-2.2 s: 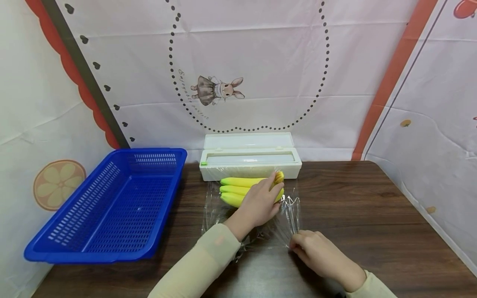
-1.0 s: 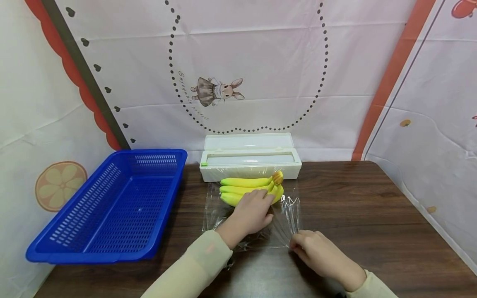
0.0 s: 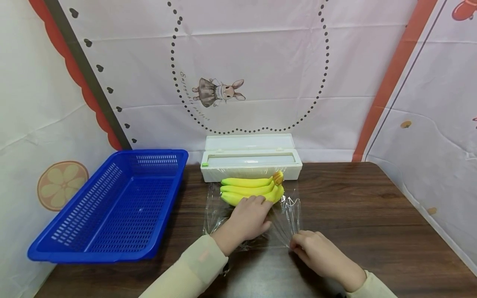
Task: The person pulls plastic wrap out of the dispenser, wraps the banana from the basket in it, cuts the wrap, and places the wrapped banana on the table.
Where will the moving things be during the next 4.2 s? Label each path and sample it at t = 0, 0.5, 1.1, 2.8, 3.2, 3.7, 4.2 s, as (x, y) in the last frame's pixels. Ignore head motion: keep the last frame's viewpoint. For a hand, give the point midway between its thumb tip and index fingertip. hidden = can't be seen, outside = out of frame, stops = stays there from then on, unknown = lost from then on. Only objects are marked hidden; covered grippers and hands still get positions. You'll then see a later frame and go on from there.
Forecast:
left hand: (268, 215) (264, 218) (261, 222) (233, 239) (223, 248) (211, 254) (209, 246)

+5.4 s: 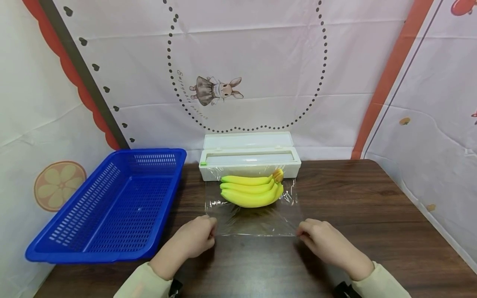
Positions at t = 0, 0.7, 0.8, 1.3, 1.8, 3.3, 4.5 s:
clear plastic wrap sheet: (253, 212) (253, 209) (252, 208) (252, 204) (253, 200) (253, 193) (253, 194)
left hand: (206, 239) (205, 230) (205, 229) (205, 220) (207, 212) (209, 190) (211, 190)
right hand: (297, 238) (299, 229) (299, 227) (297, 217) (298, 207) (295, 187) (291, 185)

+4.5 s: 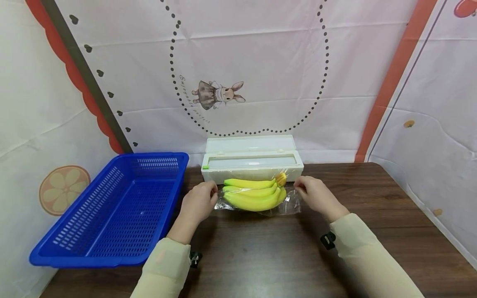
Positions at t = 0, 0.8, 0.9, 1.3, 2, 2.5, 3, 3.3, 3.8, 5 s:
left hand: (213, 194) (217, 190) (220, 190) (235, 200) (249, 208) (249, 209) (245, 204) (243, 207) (243, 209) (246, 203)
right hand: (293, 189) (293, 186) (293, 186) (290, 184) (257, 201) (254, 206) (252, 208) (251, 208) (252, 211) (255, 204)

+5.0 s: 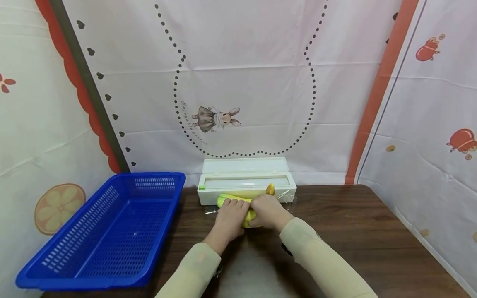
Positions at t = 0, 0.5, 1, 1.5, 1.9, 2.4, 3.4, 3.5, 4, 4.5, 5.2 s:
bunch of yellow bananas: (248, 209) (248, 209) (249, 210) (249, 212) (249, 211) (250, 212) (249, 216) (250, 216) (250, 218) (251, 219) (252, 215)

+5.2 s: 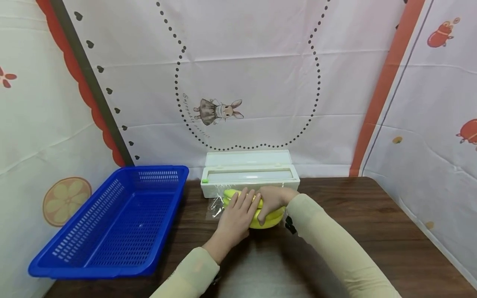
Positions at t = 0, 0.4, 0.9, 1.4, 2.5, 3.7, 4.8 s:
left hand: (251, 214) (251, 211) (249, 212) (249, 212) (249, 211) (255, 209) (254, 199)
right hand: (255, 219) (256, 219) (251, 215) (250, 211) (255, 212) (255, 208) (258, 200)

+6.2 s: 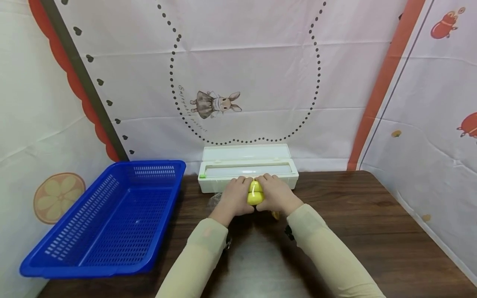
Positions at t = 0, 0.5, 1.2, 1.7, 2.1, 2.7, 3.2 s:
bunch of yellow bananas: (255, 195) (255, 197) (257, 202) (257, 205) (257, 206) (255, 205) (255, 202)
left hand: (250, 193) (252, 195) (252, 202) (250, 207) (251, 208) (250, 200) (250, 198)
right hand: (253, 193) (252, 198) (258, 206) (257, 209) (256, 207) (254, 203) (252, 198)

